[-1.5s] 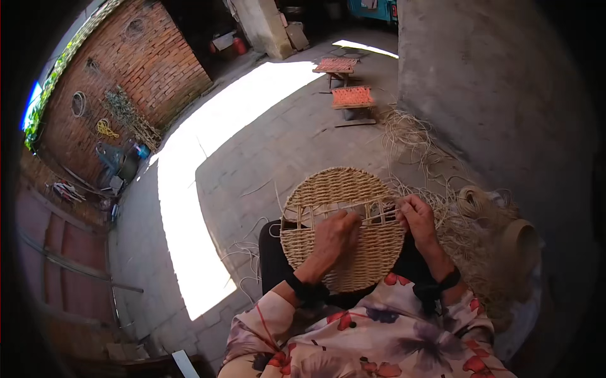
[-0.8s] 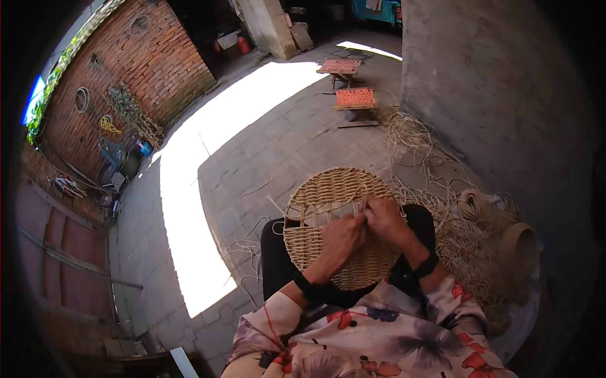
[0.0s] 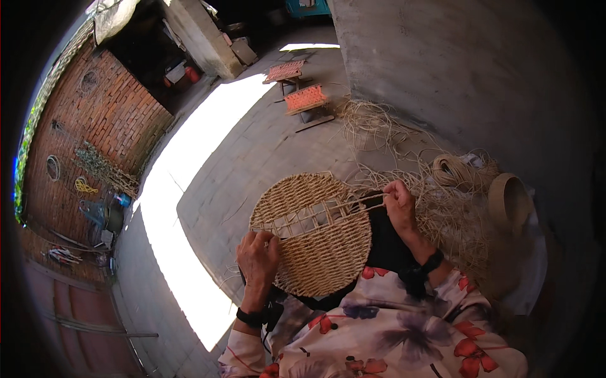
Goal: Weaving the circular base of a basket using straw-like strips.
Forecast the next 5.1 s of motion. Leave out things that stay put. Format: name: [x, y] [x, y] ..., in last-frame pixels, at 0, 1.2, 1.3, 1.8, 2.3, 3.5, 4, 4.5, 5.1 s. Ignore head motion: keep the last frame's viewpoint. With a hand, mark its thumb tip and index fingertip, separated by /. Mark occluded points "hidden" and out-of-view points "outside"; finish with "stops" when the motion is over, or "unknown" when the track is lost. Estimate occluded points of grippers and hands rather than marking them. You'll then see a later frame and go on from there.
straw weaving strand: [369, 202] [348, 207] [347, 207] [355, 201] [377, 205] [366, 210] stops
left hand: [273, 238]/[271, 238] [343, 218]/[347, 211] [342, 220]/[347, 210] [315, 221]/[317, 214] [313, 226]/[312, 217] [348, 235]/[350, 225] [335, 232]/[333, 220] [305, 239]/[302, 234] [324, 230]/[320, 225]
right hand: [384, 196]/[385, 192] [355, 216]/[349, 208] [354, 216]/[351, 208] [376, 202]/[377, 200] [417, 191]/[421, 192] [371, 210]/[374, 209] stops

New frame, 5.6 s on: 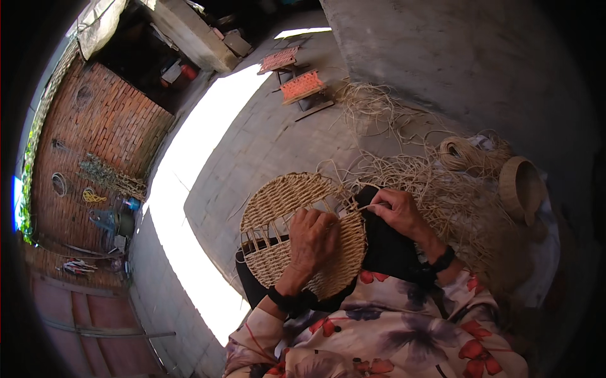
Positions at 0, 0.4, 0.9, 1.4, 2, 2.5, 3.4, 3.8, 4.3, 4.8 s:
round woven basket base: [303, 236] [303, 235] [306, 236] [313, 233] [319, 225] [317, 227] [312, 230] [309, 233] stops
straw weaving strand: [362, 209] [363, 209] [349, 199] [347, 206] [344, 204] [350, 201] [364, 201] [352, 197] [378, 194] [333, 185]
left hand: [336, 226]/[335, 219] [354, 221]/[348, 215] [346, 211]/[341, 213] [340, 216]/[336, 218] [335, 216]/[332, 215] [334, 217]/[328, 202] [343, 222]/[337, 218] [347, 210]/[342, 207] [351, 209]/[348, 209] [325, 215]/[322, 217]
right hand: [371, 209]/[376, 206] [372, 211]/[380, 207] [384, 212]/[389, 211] [370, 211]/[366, 203] [371, 208]/[366, 204] [355, 215]/[353, 213] [389, 185]/[382, 176] [377, 192]/[368, 175] [411, 165]/[403, 159] [355, 234]/[347, 207]

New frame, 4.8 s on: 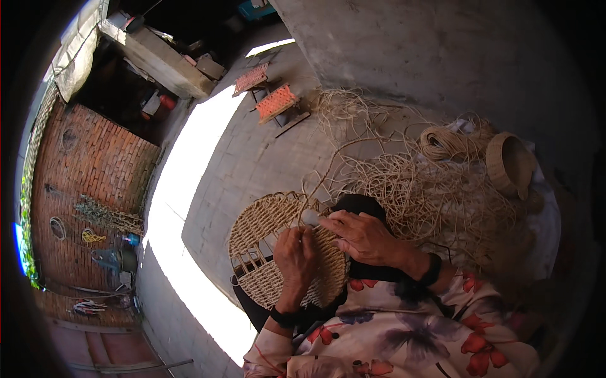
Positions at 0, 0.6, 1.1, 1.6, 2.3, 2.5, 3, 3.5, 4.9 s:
round woven basket base: [289, 252] [288, 256] [288, 256] [288, 255] [281, 260] [281, 261] [291, 253] [291, 253] [257, 280]
straw weaving strand: [308, 201] [311, 223] [311, 226] [308, 235] [303, 255] [305, 257] [297, 230] [312, 247] [236, 287]
left hand: [306, 232]/[303, 234] [304, 231]/[308, 209] [308, 230]/[300, 197] [297, 236]/[298, 225] [315, 281]/[316, 275] [323, 283]/[325, 276] [287, 240]/[284, 222] [279, 247]/[277, 233] [225, 305]/[227, 299]
right hand: [337, 246]/[324, 221] [321, 245]/[321, 232] [322, 241]/[325, 230] [320, 244]/[320, 214] [290, 243]/[285, 226] [292, 236]/[281, 223] [307, 226]/[304, 226] [306, 223]/[301, 220] [255, 292]/[246, 281]

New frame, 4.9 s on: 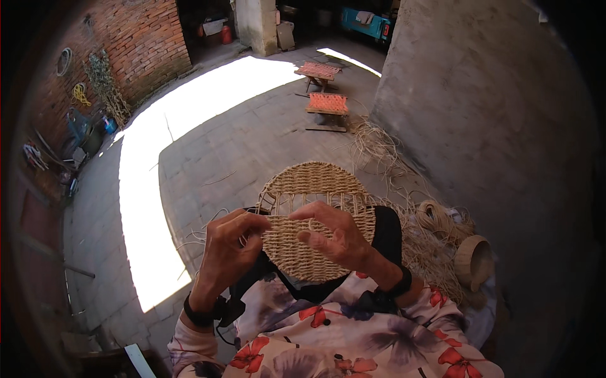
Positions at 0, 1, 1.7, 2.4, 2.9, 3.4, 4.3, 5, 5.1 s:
straw weaving strand: [282, 218] [309, 214] [240, 227] [267, 213] [288, 206] [245, 220] [248, 209] [265, 212] [266, 212]
left hand: [251, 231]/[261, 226] [291, 210]/[300, 194] [219, 232]/[222, 227] [254, 219]/[253, 205] [276, 212]/[289, 196] [223, 226]/[226, 221] [233, 212]/[234, 206] [257, 214]/[254, 201] [261, 212]/[258, 199]
right hand: [305, 232]/[302, 216] [317, 205]/[314, 201] [315, 222]/[312, 218] [278, 219]/[281, 216] [288, 214]/[289, 210] [319, 220]/[312, 210] [265, 218]/[262, 212] [273, 220]/[276, 217] [272, 218]/[275, 215]

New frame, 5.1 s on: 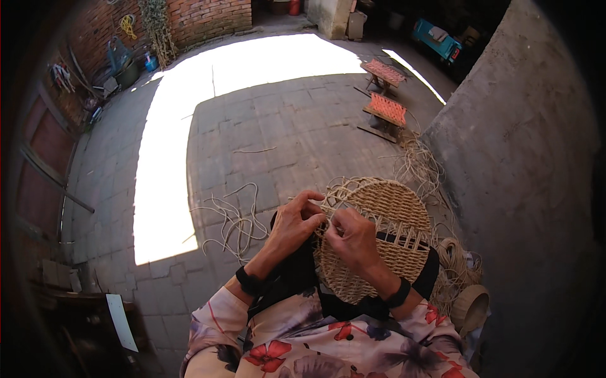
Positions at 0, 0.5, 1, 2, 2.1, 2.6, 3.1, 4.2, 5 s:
straw weaving strand: [328, 217] [331, 217] [330, 218] [334, 225] [335, 225] [346, 228] [349, 224] [348, 212] [347, 216]
left hand: [321, 216]/[320, 200] [321, 217]/[323, 199] [322, 220]/[326, 206] [317, 222]/[316, 207] [319, 221]/[316, 206] [336, 221]/[339, 213] [337, 221]/[339, 217] [340, 216]/[331, 214] [345, 217]/[335, 217]
right hand: [332, 226]/[337, 225] [344, 220]/[342, 217] [341, 223]/[346, 221] [359, 238]/[362, 235] [358, 238]/[361, 235] [356, 233]/[359, 229] [357, 228]/[359, 225] [353, 214]/[352, 212] [353, 214]/[352, 214]

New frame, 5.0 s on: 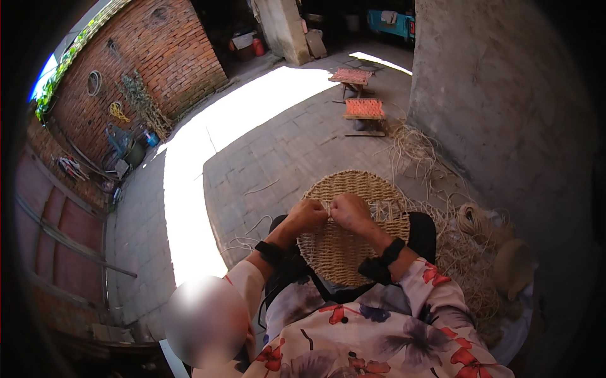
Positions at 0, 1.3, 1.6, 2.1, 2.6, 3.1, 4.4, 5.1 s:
round woven basket base: [352, 229] [352, 228] [353, 228] [340, 228] [364, 218] [343, 185] [345, 227] [351, 228]
left hand: [325, 215]/[321, 218] [314, 224]/[320, 222] [321, 214]/[324, 212] [360, 196]/[364, 195] [370, 185]/[373, 177] [279, 185]/[280, 191] [289, 237]/[294, 243] [296, 262]/[294, 252]
right hand: [334, 211]/[335, 211] [337, 227]/[333, 222] [344, 231]/[333, 222] [412, 222]/[409, 213] [428, 228]/[425, 223] [405, 223]/[400, 210] [410, 224]/[406, 215] [419, 227]/[410, 214]

